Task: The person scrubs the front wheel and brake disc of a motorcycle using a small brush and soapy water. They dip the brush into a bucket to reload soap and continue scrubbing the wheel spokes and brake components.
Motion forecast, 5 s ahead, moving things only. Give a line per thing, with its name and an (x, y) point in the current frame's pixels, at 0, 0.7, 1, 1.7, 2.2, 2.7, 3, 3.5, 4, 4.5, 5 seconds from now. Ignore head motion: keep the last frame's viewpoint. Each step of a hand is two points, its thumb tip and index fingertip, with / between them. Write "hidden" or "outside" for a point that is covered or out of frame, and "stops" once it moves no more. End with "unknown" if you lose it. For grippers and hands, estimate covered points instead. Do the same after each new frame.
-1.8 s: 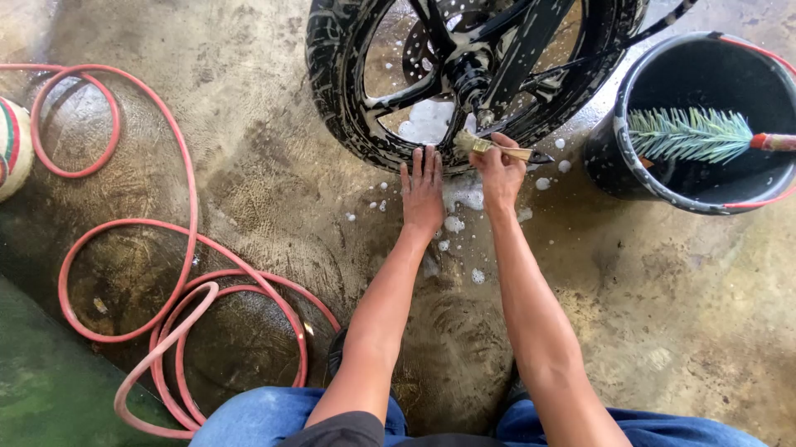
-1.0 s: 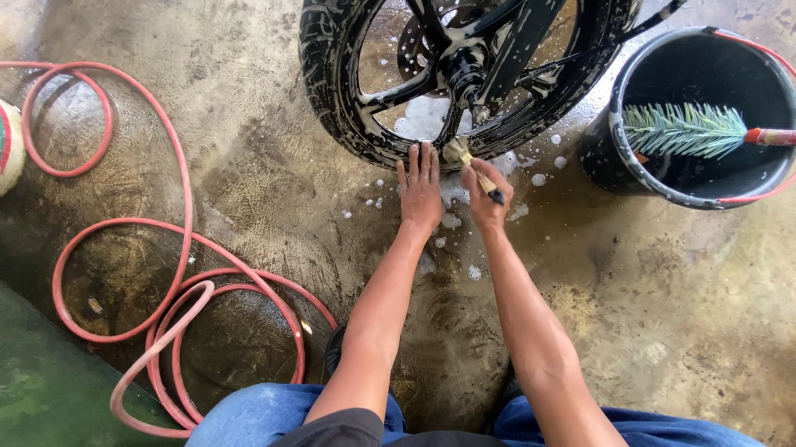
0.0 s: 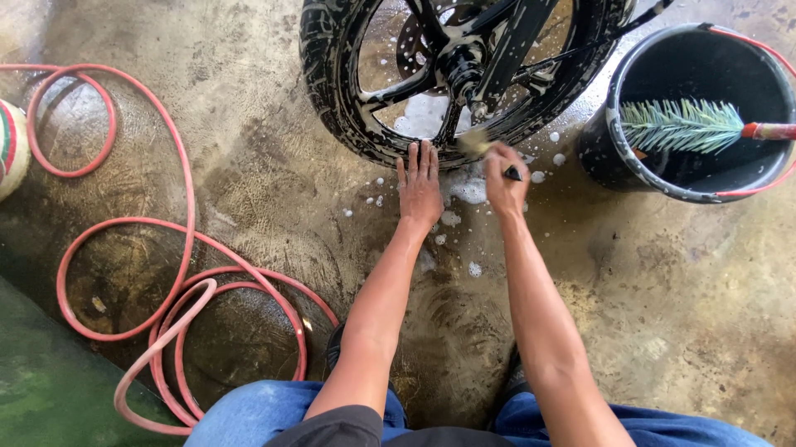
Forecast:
small wooden-handled paintbrush: (491, 156) (485, 156) (502, 145) (475, 158) (494, 152) (499, 151) (437, 154) (492, 161) (431, 162) (489, 167) (481, 167)
black motorcycle front wheel: (463, 56) (463, 56) (463, 56) (463, 56) (463, 56) (463, 56) (468, 57) (467, 56) (483, 39) (475, 63) (466, 73)
left hand: (429, 188)/(432, 148) (432, 185)/(434, 147) (431, 186)/(434, 148) (427, 185)/(432, 146) (416, 185)/(428, 144) (387, 144)/(362, 127) (375, 115)/(325, 117) (403, 135)/(362, 131) (401, 85)/(366, 54) (404, 161)/(398, 128) (434, 182)/(431, 154)
right hand: (490, 153)/(490, 144) (472, 158)/(470, 150) (484, 142)/(482, 125) (470, 153)/(468, 141) (487, 155)/(492, 141) (495, 148)/(496, 135) (432, 153)/(429, 137) (486, 156)/(484, 146) (421, 157)/(413, 144) (485, 152)/(483, 169) (464, 172)/(463, 162)

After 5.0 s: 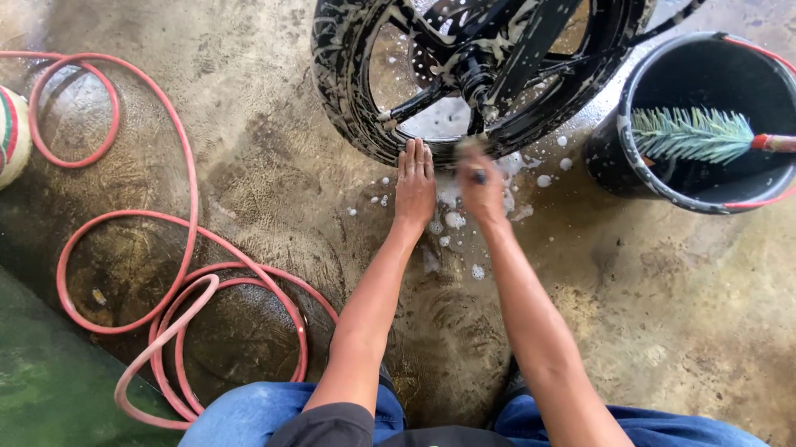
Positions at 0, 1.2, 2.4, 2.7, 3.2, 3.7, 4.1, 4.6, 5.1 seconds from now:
small wooden-handled paintbrush: (474, 161) (533, 128) (554, 107) (533, 129) (513, 151) (498, 164) (545, 112) (552, 141) (516, 147)
left hand: (427, 175)/(426, 148) (432, 184)/(440, 144) (437, 187)/(442, 146) (439, 186)/(441, 147) (436, 190)/(441, 148) (437, 188)/(440, 146) (433, 188)/(439, 145) (461, 118)/(474, 135) (469, 81)/(469, 105)
right hand: (457, 165)/(456, 155) (525, 127)/(527, 98) (543, 110)/(536, 90) (520, 139)/(523, 121) (501, 150)/(492, 144) (498, 161)/(495, 170) (534, 123)/(537, 97) (541, 130)/(542, 116) (500, 129)/(503, 122)

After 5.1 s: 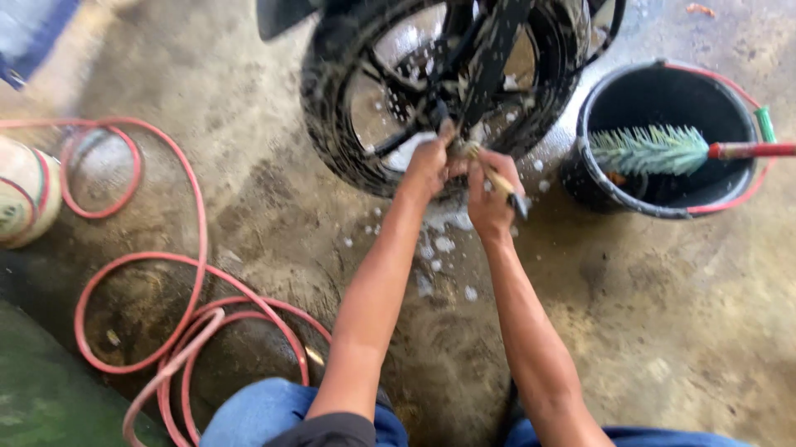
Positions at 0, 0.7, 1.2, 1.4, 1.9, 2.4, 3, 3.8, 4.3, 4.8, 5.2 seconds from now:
small wooden-handled paintbrush: (491, 176) (480, 173) (472, 183) (496, 151) (498, 148) (490, 168) (484, 156) (525, 47) (533, 34) (532, 68) (517, 121)
left hand: (447, 123)/(451, 144) (449, 131)/(446, 133) (438, 122)/(446, 140) (442, 133)/(440, 141) (445, 134)/(449, 123) (453, 116)/(443, 121) (419, 86)/(455, 79) (437, 95)/(459, 78) (435, 105)/(456, 92) (443, 107)/(454, 96) (454, 131)/(449, 112)
right hand: (474, 163)/(476, 156) (472, 158)/(472, 154) (456, 166)/(454, 169) (484, 133)/(481, 134) (485, 129)/(483, 131) (473, 146)/(470, 152) (463, 149)/(461, 144) (511, 55)/(506, 38) (517, 22)/outside (512, 65)/(508, 53) (496, 118)/(493, 115)

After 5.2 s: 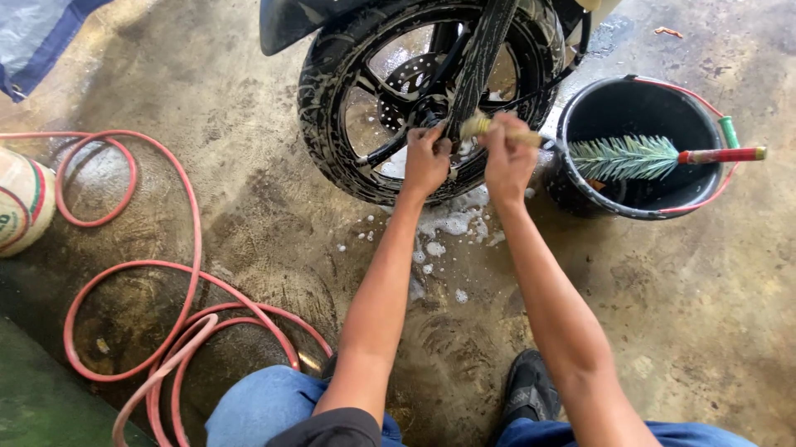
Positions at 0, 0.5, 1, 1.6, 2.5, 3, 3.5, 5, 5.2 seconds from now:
small wooden-handled paintbrush: (507, 133) (508, 138) (511, 122) (461, 120) (421, 113) (396, 130) (413, 136) (412, 113) (411, 117)
left hand: (448, 142)/(444, 125) (453, 141)/(445, 128) (449, 140)/(439, 132) (452, 138)/(449, 112) (441, 113)/(430, 117) (430, 117)/(422, 122) (425, 138)/(417, 144) (425, 119)/(419, 124) (435, 123)/(432, 114)
right hand: (489, 130)/(486, 127) (489, 132)/(491, 122) (494, 121)/(488, 127) (438, 124)/(455, 115) (469, 127)/(488, 109) (470, 128)/(482, 109) (473, 132)/(480, 116) stops

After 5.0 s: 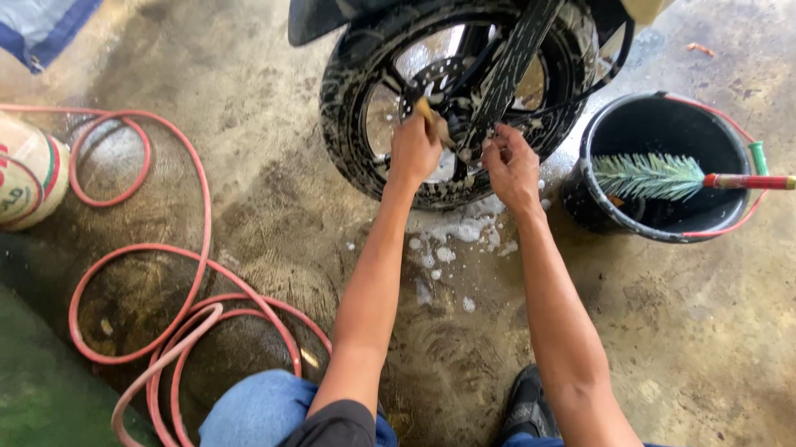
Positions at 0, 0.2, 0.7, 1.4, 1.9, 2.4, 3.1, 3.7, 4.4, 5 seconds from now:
small wooden-handled paintbrush: (428, 115) (427, 119) (438, 110) (437, 105) (432, 112) (446, 108) (444, 116) (443, 114) (442, 105) (455, 109)
left hand: (441, 121)/(434, 126) (451, 126)/(448, 117) (454, 127)/(449, 128) (458, 126)/(452, 126) (455, 135)/(449, 137) (463, 121)/(453, 127) (463, 131)/(452, 135) (465, 131)/(453, 133) (465, 126)/(455, 131) (467, 120)/(459, 120)

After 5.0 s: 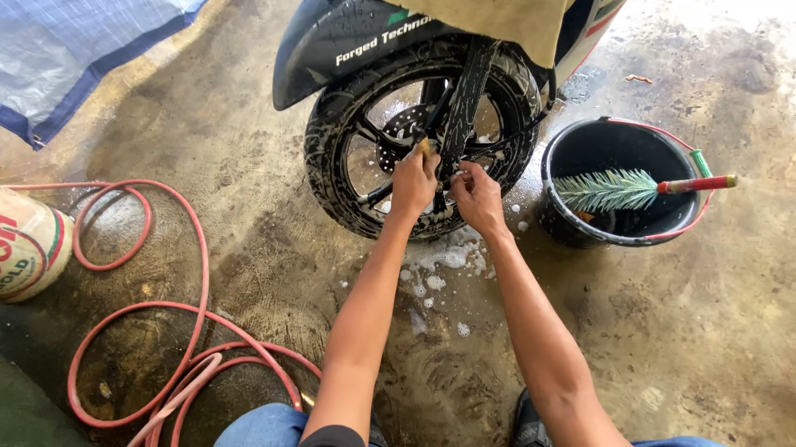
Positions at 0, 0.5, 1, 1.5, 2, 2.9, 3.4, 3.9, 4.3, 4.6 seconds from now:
small wooden-handled paintbrush: (425, 149) (408, 153) (415, 163) (410, 159) (415, 156) (411, 153) (403, 158) (386, 157) (409, 181) (431, 176)
left hand: (437, 158)/(431, 158) (425, 163)/(419, 165) (425, 169)/(422, 171) (429, 166)/(423, 170) (422, 162)/(421, 159) (421, 157)/(420, 160) (415, 163)/(414, 166) (410, 158)/(405, 165) (416, 196)/(407, 185) (423, 190)/(424, 177)
right hand: (457, 180)/(460, 167) (455, 180)/(458, 169) (457, 183)/(458, 172) (457, 182)/(460, 172) (455, 185)/(457, 174) (454, 184)/(455, 173) (453, 185)/(454, 173) (451, 186)/(452, 173) (446, 184)/(451, 170) (437, 185)/(453, 162)

